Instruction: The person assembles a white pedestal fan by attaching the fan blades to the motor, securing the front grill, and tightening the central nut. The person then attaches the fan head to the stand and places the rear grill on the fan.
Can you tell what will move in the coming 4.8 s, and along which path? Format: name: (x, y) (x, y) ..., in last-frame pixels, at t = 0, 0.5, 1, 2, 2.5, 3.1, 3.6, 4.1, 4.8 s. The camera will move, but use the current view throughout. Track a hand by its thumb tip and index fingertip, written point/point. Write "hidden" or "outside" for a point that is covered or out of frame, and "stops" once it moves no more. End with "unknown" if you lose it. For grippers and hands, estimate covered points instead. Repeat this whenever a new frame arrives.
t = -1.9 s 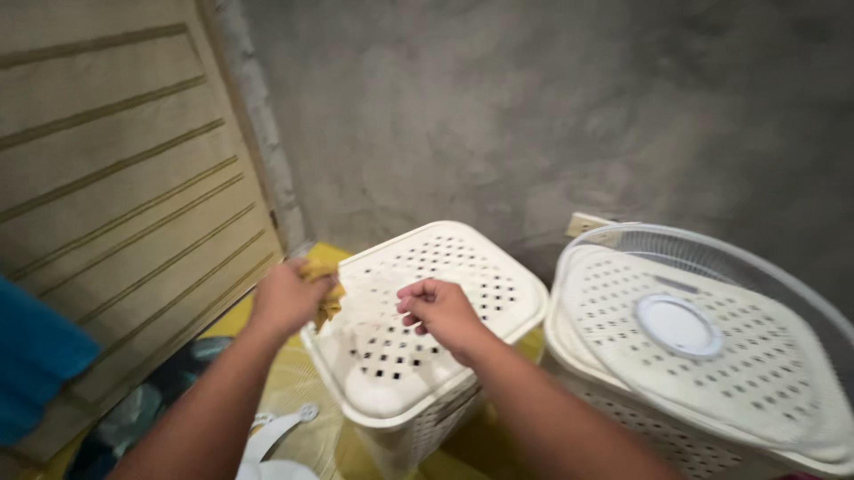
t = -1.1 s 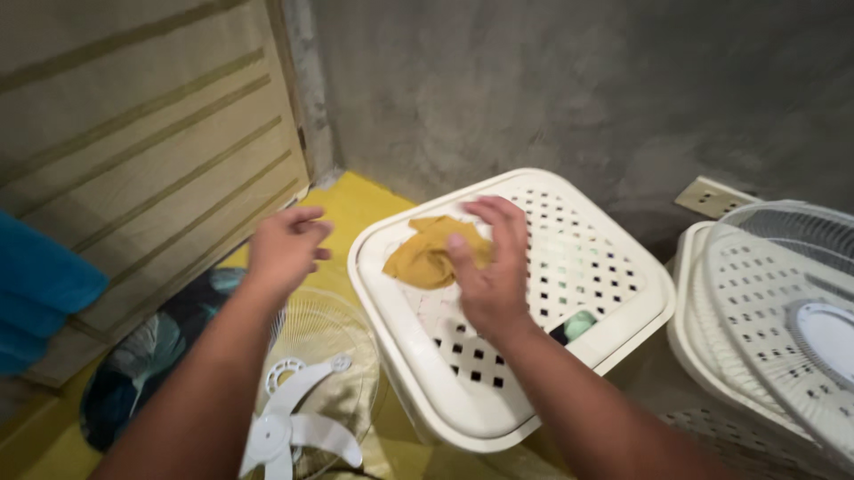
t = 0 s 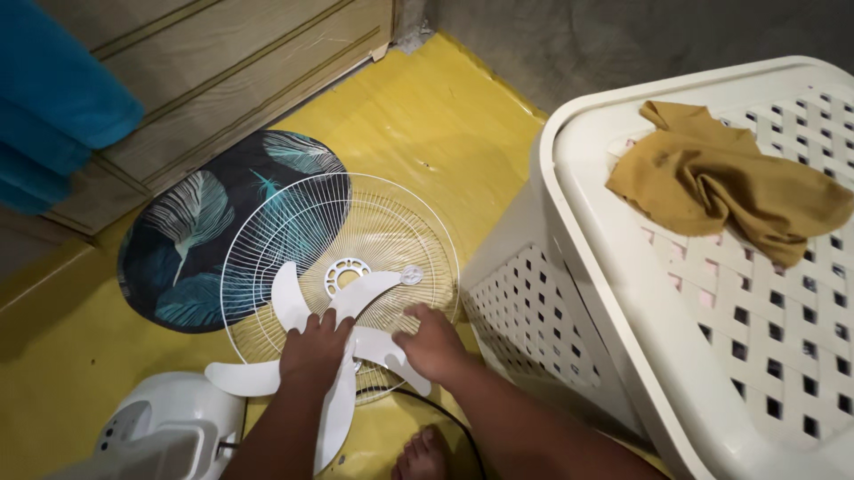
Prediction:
white five-blade fan propeller: (331, 347) (339, 296) (392, 236) (441, 235) (424, 148) outside outside outside outside
round white plastic lock nut: hidden (339, 362) (349, 357) (330, 263) (316, 199) hidden outside outside outside
left hand: (332, 353)/(346, 319) (345, 334)/(333, 265) (346, 360)/(335, 328) (414, 290)/(415, 285) (314, 198)/(285, 186) unknown
right hand: (396, 336)/(408, 311) (364, 327)/(386, 316) (432, 280)/(435, 276) (472, 292)/(472, 274) (473, 261)/(468, 216) outside outside outside unknown

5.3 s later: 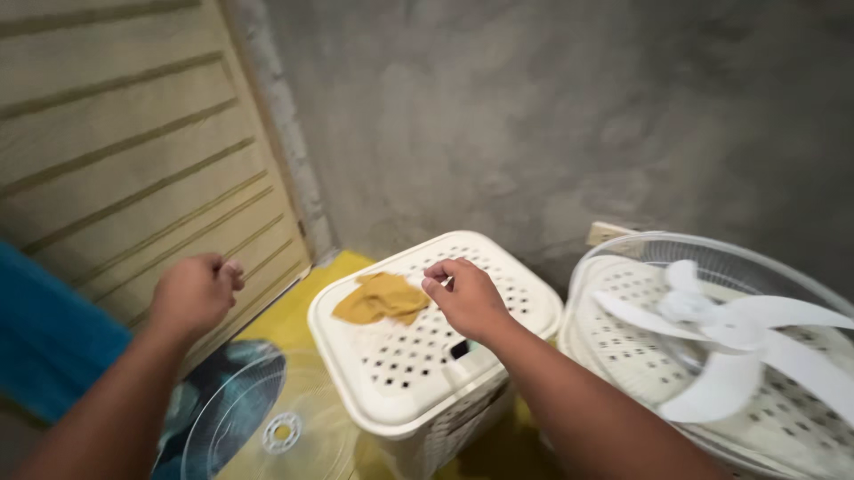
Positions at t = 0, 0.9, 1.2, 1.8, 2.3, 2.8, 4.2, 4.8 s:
mustard yellow cloth: (382, 300) (379, 310) (414, 272) (638, 243) (642, 337) stops
left hand: (242, 265)/(240, 279) (241, 322)/(240, 317) (370, 269)/(364, 257) (580, 238)/(559, 179) (460, 226)/(451, 234) (176, 304)/(187, 299) outside outside
right hand: (426, 283)/(429, 277) (403, 320)/(403, 313) (431, 238)/(417, 252) (648, 217)/(631, 217) (607, 264)/(611, 272) (398, 287)/(412, 295) (273, 315)/(275, 315) (140, 425)/(145, 422)

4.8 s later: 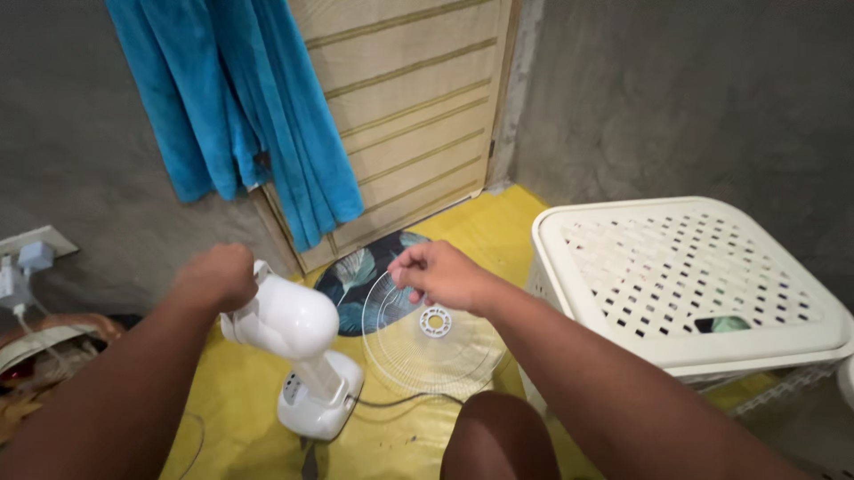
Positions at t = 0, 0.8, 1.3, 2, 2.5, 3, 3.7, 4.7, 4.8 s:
white fan stand with motor: (307, 357) (411, 180) (781, 81) outside outside (825, 126) (834, 122) stops
black power cord: (390, 401) (390, 401) (390, 401) (390, 401) (390, 401) (390, 401) (485, 302) (576, 140) (600, 69)
left hand: (246, 285)/(244, 277) outside outside outside outside (605, 216)/(586, 164) (532, 297)/(515, 305) (610, 164)/(607, 180) (607, 115)/(606, 129)
right hand: (395, 276)/(392, 275) (447, 231)/(484, 152) (663, 136)/(700, 91) (710, 176)/(839, 106) (713, 154)/outside (791, 209)/(817, 171) (646, 290)/(644, 295) (694, 150)/(664, 156) (677, 172)/(661, 167)

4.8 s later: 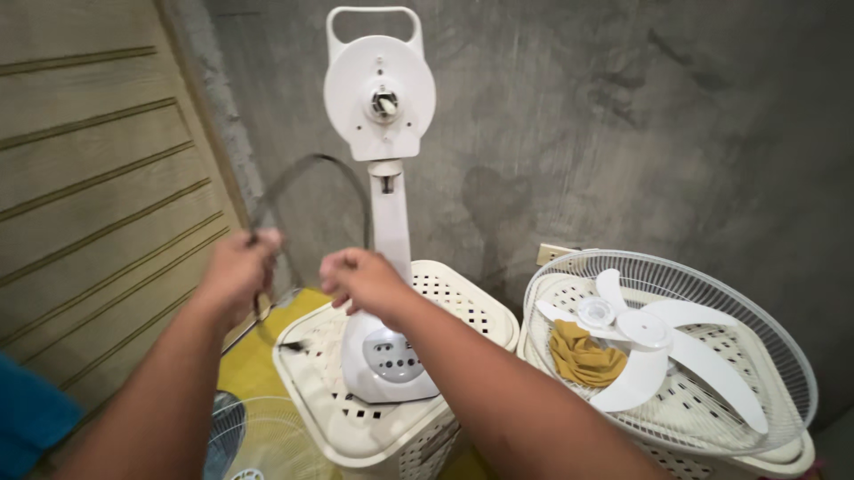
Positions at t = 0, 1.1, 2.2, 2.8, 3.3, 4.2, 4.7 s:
white wire rear fan grill: (250, 467) (250, 467) outside (191, 472) outside hidden outside
black power cord: (271, 197) (338, 388) (277, 401) (277, 401) (277, 401) (277, 401) hidden
left hand: (273, 238)/(281, 246) (333, 340)/(326, 333) outside outside (37, 362)/(47, 371) outside outside
right hand: (325, 270)/(326, 264) (429, 311)/(426, 291) (163, 458)/(175, 448) (193, 470)/(198, 468) (240, 373)/(242, 364) (433, 39)/(421, 35) (509, 36)/(498, 32)

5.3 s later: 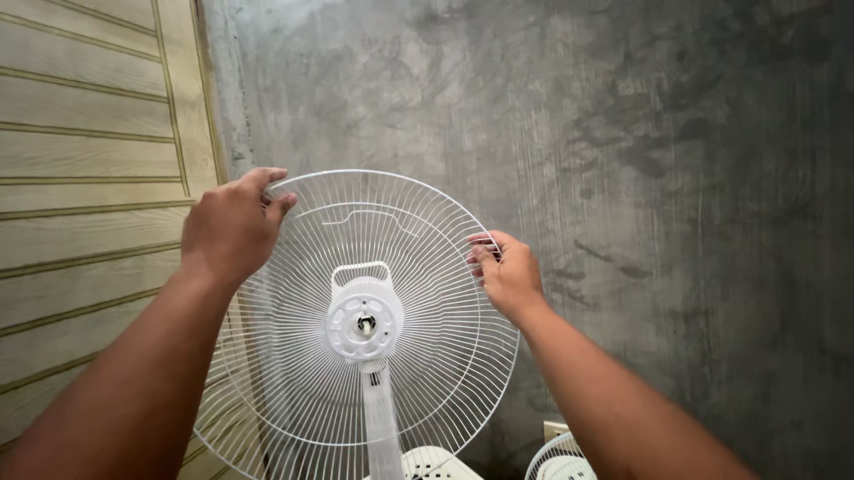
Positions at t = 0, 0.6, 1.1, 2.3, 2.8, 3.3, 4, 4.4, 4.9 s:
left hand: (294, 197)/(279, 176) (243, 224)/(247, 216) (257, 215)/(259, 204) (256, 258)/(245, 235) (252, 247)/(253, 228) (288, 255)/(302, 234) (378, 337)/(376, 308) (367, 337)/(375, 308) (369, 332)/(380, 305)
right hand: (476, 248)/(468, 243) (477, 239)/(469, 232) (476, 244)/(470, 239) (455, 222)/(452, 217) (459, 225)/(455, 222) (462, 230)/(458, 228) (456, 243)/(480, 201) (366, 324)/(383, 347) (382, 353)/(383, 353)

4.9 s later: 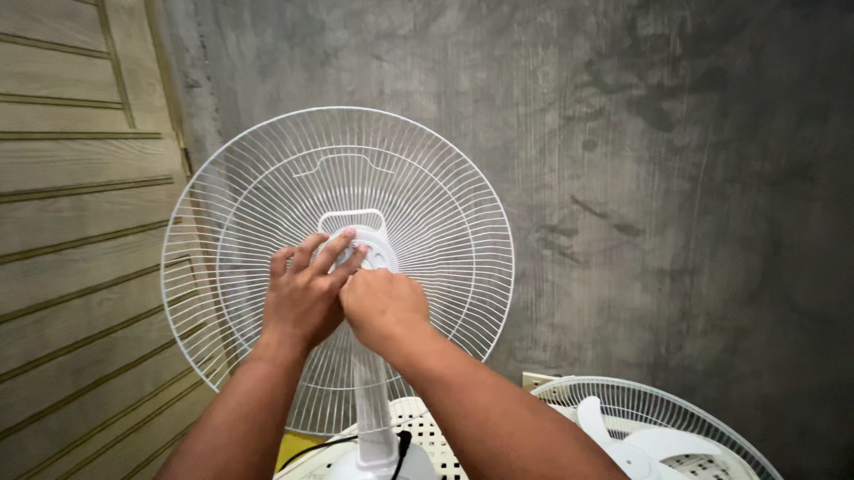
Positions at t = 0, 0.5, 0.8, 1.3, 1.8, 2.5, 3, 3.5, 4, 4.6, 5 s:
left hand: (347, 280)/(359, 250) (346, 287)/(360, 255) (345, 287)/(354, 266) (350, 291)/(358, 270) (351, 282)/(352, 254) (354, 281)/(354, 269) (359, 282)/(355, 272) (361, 284)/(356, 272) (360, 292)/(356, 267) (357, 288)/(354, 263) (364, 292)/(358, 270)
right hand: (362, 302)/(363, 302) (363, 311)/(363, 310) (362, 313)/(360, 303) (361, 311)/(360, 300) (360, 294)/(364, 287) (364, 286)/(376, 297) (374, 300)/(384, 293) (381, 296)/(387, 272) (366, 307)/(370, 251) (386, 310)/(369, 249) (443, 300)/(438, 292)

